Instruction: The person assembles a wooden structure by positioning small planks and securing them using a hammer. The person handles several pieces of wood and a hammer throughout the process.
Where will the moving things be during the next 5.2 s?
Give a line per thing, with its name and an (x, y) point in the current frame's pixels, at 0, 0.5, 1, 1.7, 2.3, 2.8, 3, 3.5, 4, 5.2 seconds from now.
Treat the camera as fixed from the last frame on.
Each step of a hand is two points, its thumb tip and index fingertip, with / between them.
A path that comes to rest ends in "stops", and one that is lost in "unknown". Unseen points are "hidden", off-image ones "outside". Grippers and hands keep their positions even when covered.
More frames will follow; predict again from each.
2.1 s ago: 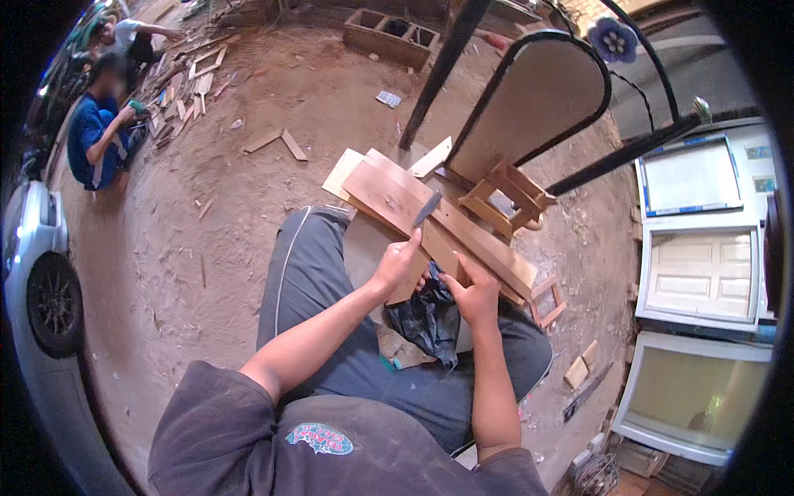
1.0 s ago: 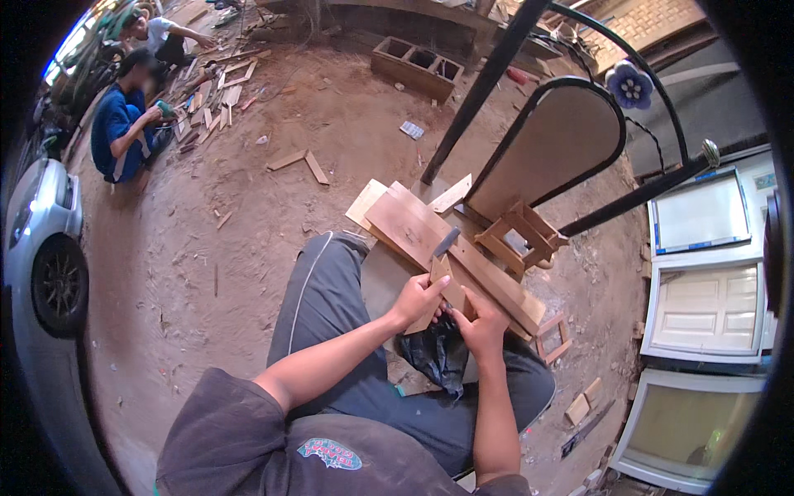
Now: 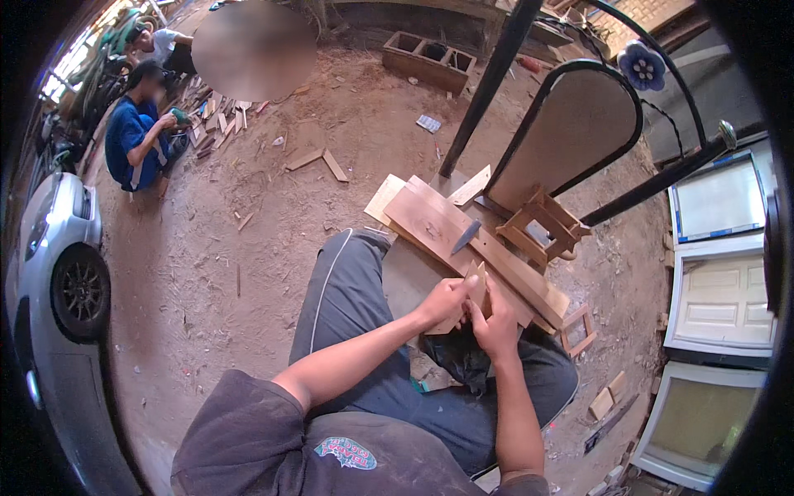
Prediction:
V-shaped pair of small wooden planks: (471, 293) (467, 288) (470, 290) (473, 293) (468, 289) (469, 289) (467, 287) (470, 288) (453, 263) (415, 289)
black plastic bag: (462, 357) (462, 357) (462, 357) (462, 357) (462, 357) (462, 357) (462, 357) (462, 357) (462, 357) (461, 340)
left hand: (475, 278)/(475, 300) (461, 266)/(474, 294) (465, 266)/(477, 294) (468, 269)/(478, 296) (465, 269)/(473, 295) (465, 269)/(475, 294) (476, 285)/(473, 295) (475, 283)/(472, 299) (440, 239)/(454, 258) (410, 268)/(424, 279)
right hand: (470, 303)/(489, 273) (468, 304)/(486, 272) (470, 303)/(493, 270) (474, 303)/(491, 272) (470, 302)/(486, 271) (475, 298)/(488, 272) (475, 297)/(488, 270) (474, 301)/(486, 272) (511, 327)/(518, 340) (455, 335)/(469, 332)

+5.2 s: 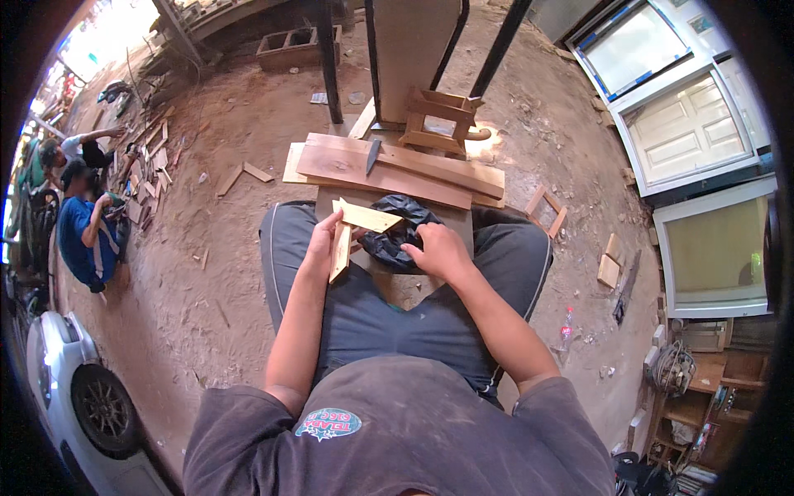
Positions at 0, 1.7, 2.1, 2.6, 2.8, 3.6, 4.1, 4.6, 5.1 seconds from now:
V-shaped pair of small wooden planks: (354, 224) (364, 250) (343, 241) (346, 242) (346, 242) (357, 239) (357, 237) stops
black plastic bag: (397, 232) (392, 220) (400, 226) (402, 228) (402, 230) (408, 231) stops
left hand: (340, 207)/(358, 213) (348, 230)/(368, 237) (326, 220)/(349, 216) (328, 220)/(358, 224) (329, 219)/(356, 223) (344, 221)/(362, 228) (345, 219)/(363, 226) (345, 220)/(362, 227) (348, 218)/(370, 222)
right hand: (409, 247)/(421, 239) (438, 245)/(437, 235) (422, 249)/(413, 249) (413, 254)/(405, 251) (415, 255)/(411, 252) (418, 250)/(419, 246) (418, 244)/(416, 243) (423, 247)/(422, 245) (439, 240)/(435, 240)

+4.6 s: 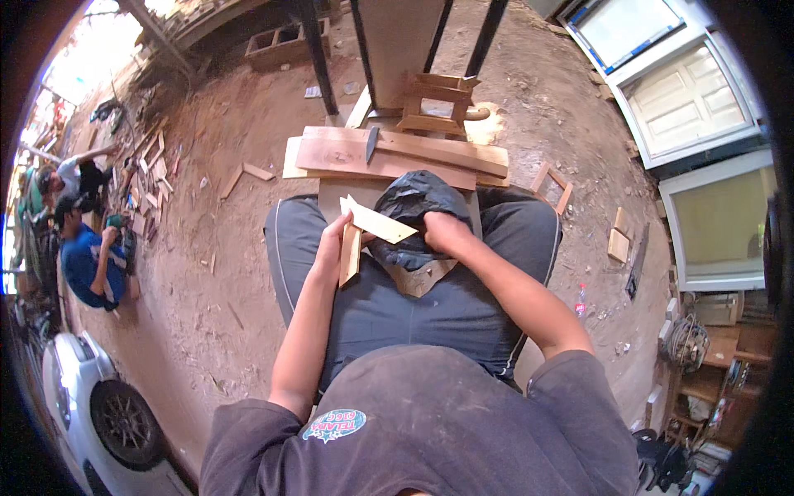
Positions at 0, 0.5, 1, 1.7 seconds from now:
right hand: (431, 232)/(430, 230) (446, 223)/(443, 224) (446, 221)/(448, 217) (435, 217)/(438, 201)

